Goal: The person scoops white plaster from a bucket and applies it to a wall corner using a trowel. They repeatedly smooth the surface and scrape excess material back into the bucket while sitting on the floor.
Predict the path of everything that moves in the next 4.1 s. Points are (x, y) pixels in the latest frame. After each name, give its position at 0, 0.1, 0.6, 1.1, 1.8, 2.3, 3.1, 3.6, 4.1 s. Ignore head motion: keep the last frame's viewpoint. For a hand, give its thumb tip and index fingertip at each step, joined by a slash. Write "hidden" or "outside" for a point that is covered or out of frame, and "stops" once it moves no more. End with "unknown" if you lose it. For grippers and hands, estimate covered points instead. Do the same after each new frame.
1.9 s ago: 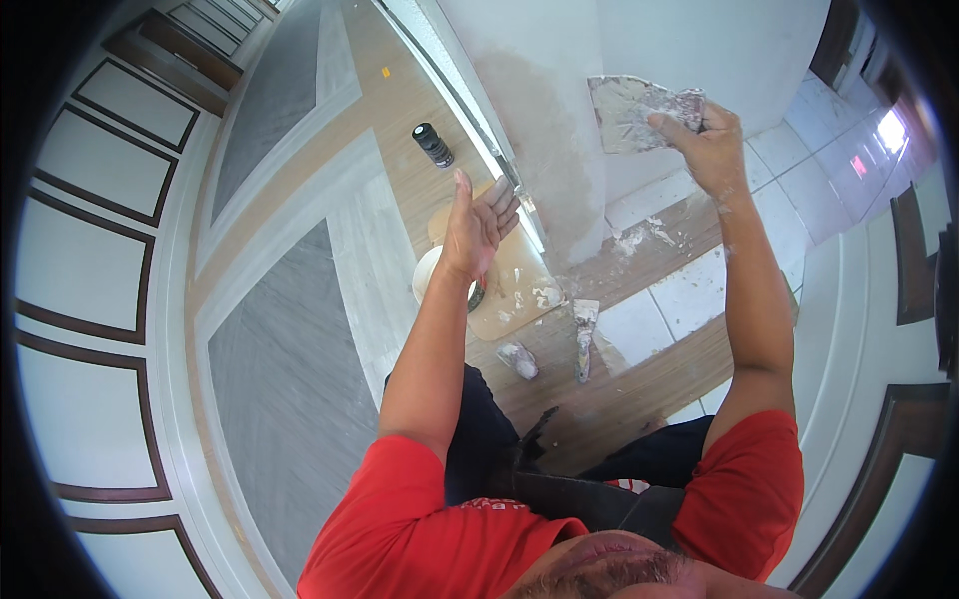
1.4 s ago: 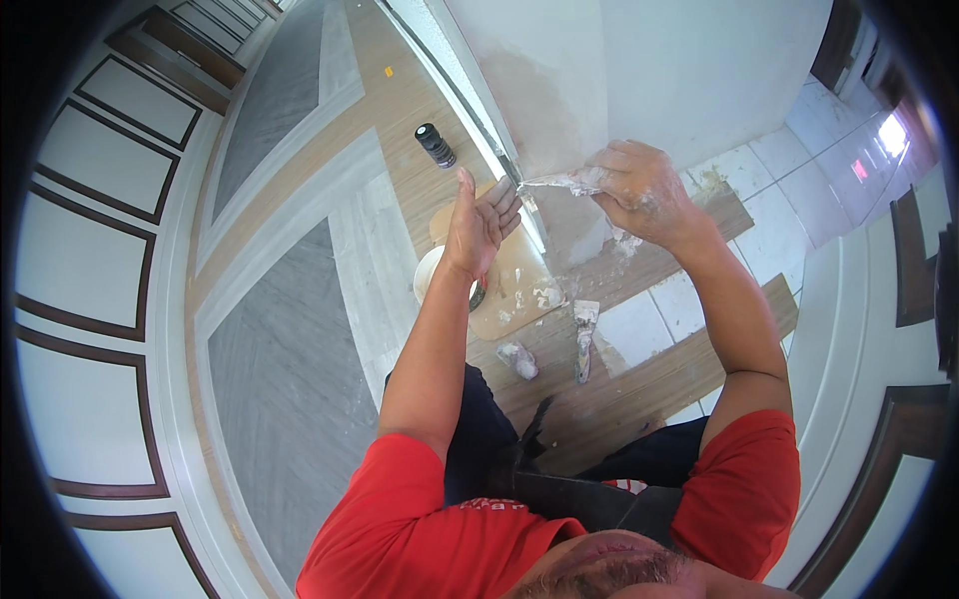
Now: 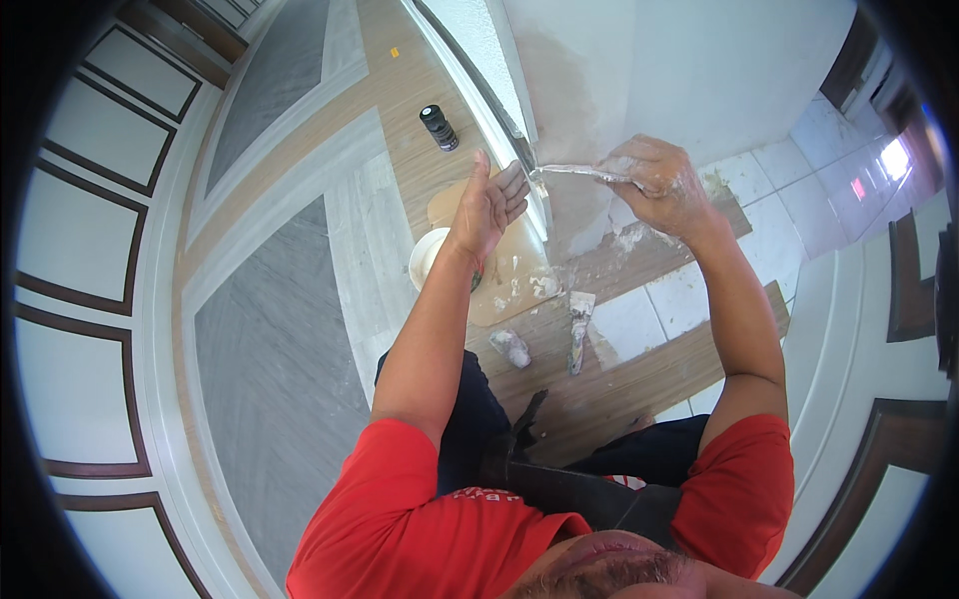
wide plaster-covered putty knife: (592, 172) (593, 159) (633, 141) (589, 286) (545, 277) (519, 302) (472, 269) (471, 274) (469, 280)
right hand: (607, 177)/(603, 169) (612, 163)/(609, 155) (648, 148)/(657, 139) (590, 287)/(587, 274) (549, 275)/(549, 246) (522, 296)/(527, 280) (454, 246)/(459, 241) (439, 251)/(438, 243) (503, 297)/(490, 286)

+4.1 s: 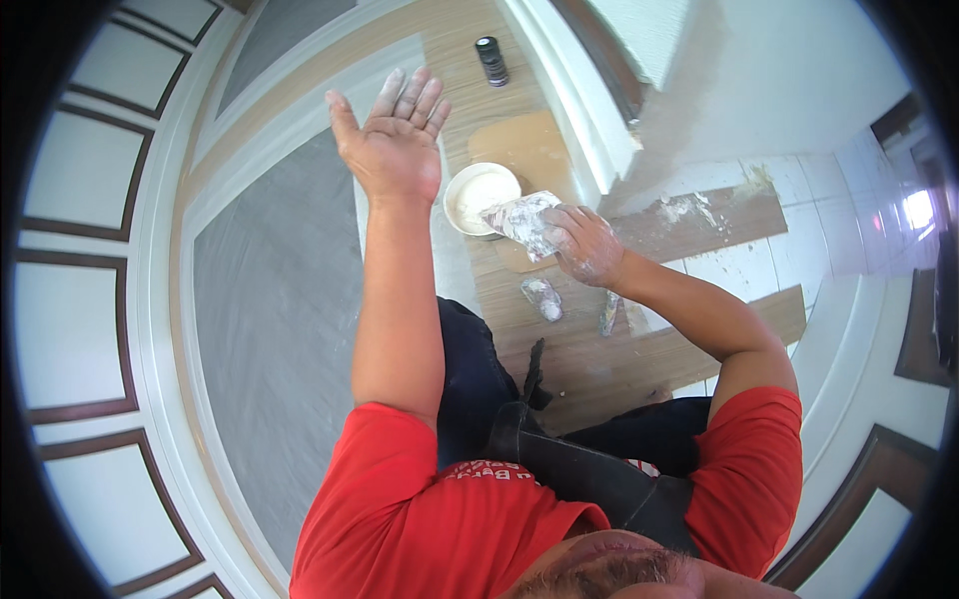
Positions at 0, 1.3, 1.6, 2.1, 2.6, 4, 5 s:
wide plaster-covered putty knife: (524, 222) (691, 126) (693, 149) (686, 133) (688, 134) (697, 133) (692, 143)
left hand: (328, 97)/(398, 78) (558, 80)/(577, 119) (562, 80)/(585, 120) (572, 84)/(597, 124) (569, 84)/(594, 123) (572, 85)/(593, 121) (574, 91)/(598, 124)
right hand: (557, 245)/(547, 231) (716, 127)/(724, 110) (713, 153)/(717, 138) (708, 139)/(708, 130) (716, 140)/(717, 125) (724, 146)/(724, 141) (715, 155)/(713, 135)

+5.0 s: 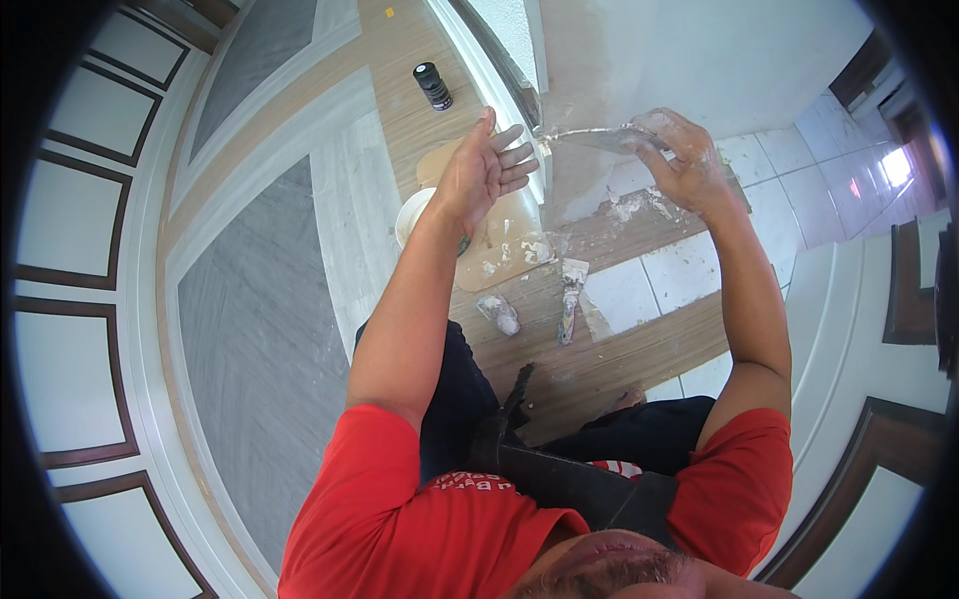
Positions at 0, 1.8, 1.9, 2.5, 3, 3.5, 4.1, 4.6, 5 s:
wide plaster-covered putty knife: (607, 138) (605, 150) (609, 138) (603, 134) (602, 224) (541, 258) (499, 264) (508, 292) (483, 222)
left hand: (481, 109)/(520, 136) (527, 159)/(516, 149) (532, 157)/(523, 148) (526, 155)/(516, 144) (450, 130)/(433, 122) (426, 263)/(421, 247) (449, 309)/(458, 282) (454, 307)/(472, 279) (469, 299)/(465, 273)
right hand: (633, 145)/(629, 125) (633, 152)/(631, 137) (639, 141)/(635, 126) (641, 135)/(633, 122) (611, 215)/(609, 190) (554, 265)/(552, 252) (505, 294)/(489, 278) (520, 312)/(497, 296) (487, 215)/(491, 197)

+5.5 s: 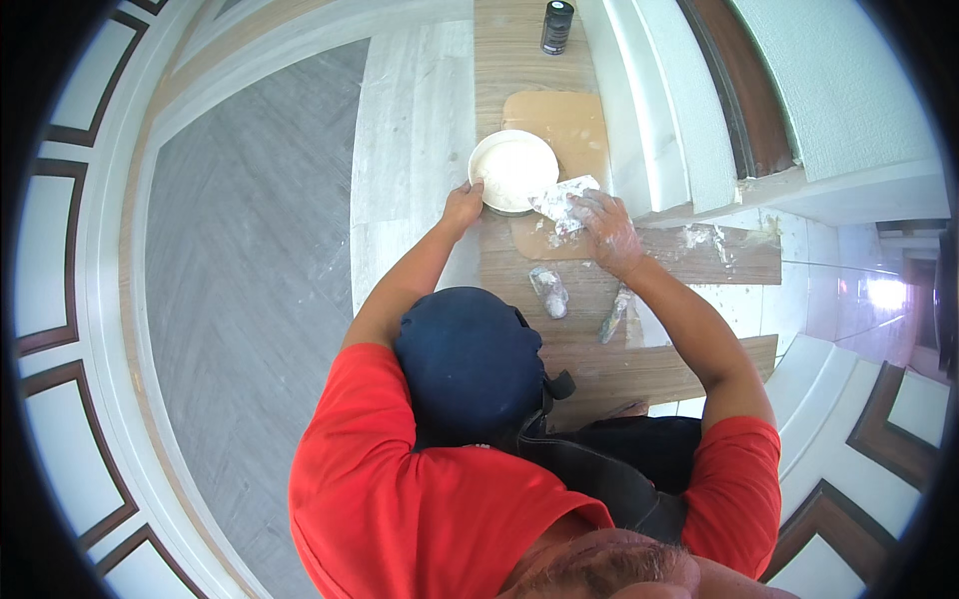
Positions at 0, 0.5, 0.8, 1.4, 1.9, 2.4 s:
wide plaster-covered putty knife: (566, 202) (569, 193) (585, 195) (541, 213) (526, 228) (524, 208)
small red plaster bucket: (512, 172) (519, 175) (525, 198) (530, 206) (534, 208) (539, 209)
left hand: (477, 179)/(468, 183) (486, 187)/(471, 176) (488, 209)/(486, 187) (498, 213)/(491, 188) (498, 204)/(484, 183) (500, 200)/(484, 184)
right hand: (586, 222)/(571, 207) (586, 197)/(601, 181) (589, 196)/(596, 184) (558, 223)/(550, 215) (548, 247)/(535, 230) (534, 243)/(511, 214)

